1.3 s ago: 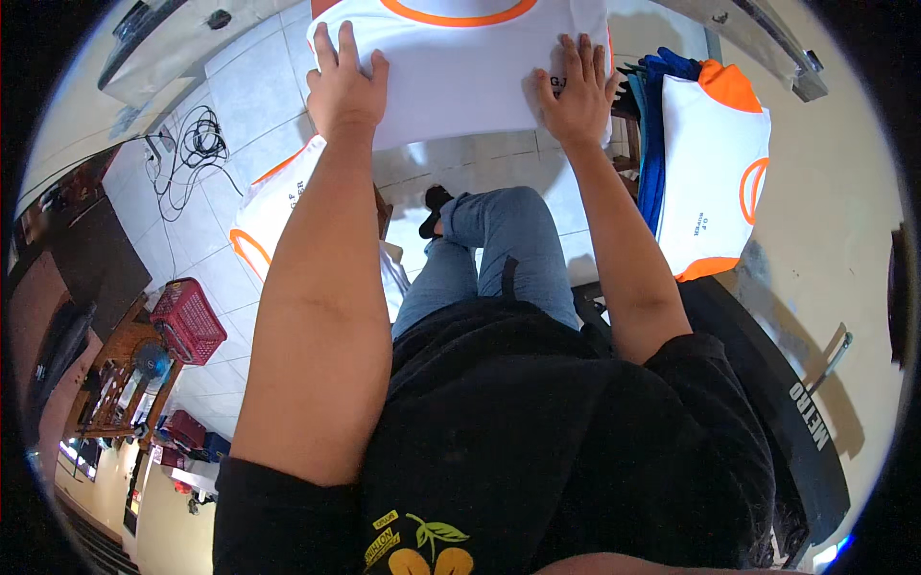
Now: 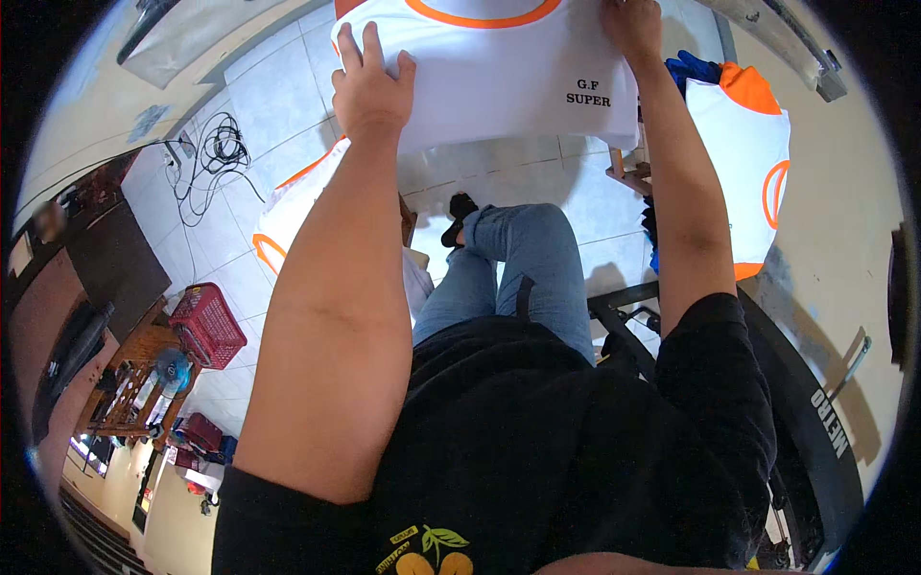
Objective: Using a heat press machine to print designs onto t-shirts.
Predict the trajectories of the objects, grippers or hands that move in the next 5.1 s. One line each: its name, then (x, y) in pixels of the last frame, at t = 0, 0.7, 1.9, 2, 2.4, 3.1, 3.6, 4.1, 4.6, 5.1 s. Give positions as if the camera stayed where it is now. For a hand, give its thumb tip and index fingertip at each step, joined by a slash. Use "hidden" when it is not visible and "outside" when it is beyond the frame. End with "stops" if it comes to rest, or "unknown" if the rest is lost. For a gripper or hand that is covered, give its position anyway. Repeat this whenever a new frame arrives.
white t-shirt with orange collar: (486, 75) (487, 70) (483, 70) (483, 70) (490, 72) (495, 69) (501, 75) (509, 70) (506, 63) (488, 88)
right hand: outside (578, 19)/outside (523, 79)/(559, 37) (549, 65)/(587, 31) (573, 55)/(614, 31) (574, 54)/(613, 29) (574, 53)/(611, 30) (572, 55)/(610, 31) (574, 50)/(611, 27) (570, 68)/(600, 47)

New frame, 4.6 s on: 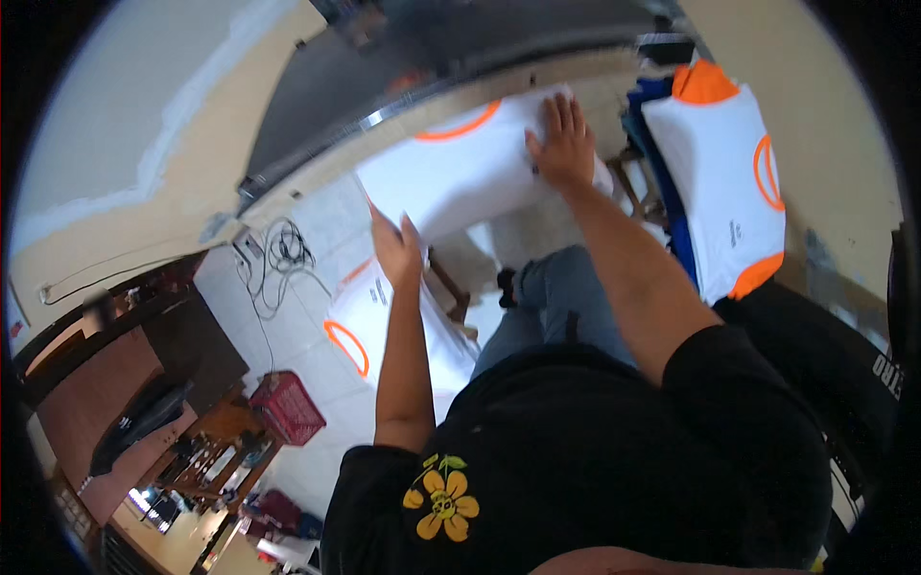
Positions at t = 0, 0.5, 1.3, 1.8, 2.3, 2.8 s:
white t-shirt with orange collar: (475, 165) (473, 186) (487, 178) (487, 178) (487, 178) hidden
black heat press lid with lever handle: (439, 57) (439, 57) (392, 3) (391, 5) outside (428, 51)
right hand: (528, 131)/(550, 98) (535, 145)/(553, 116) unknown

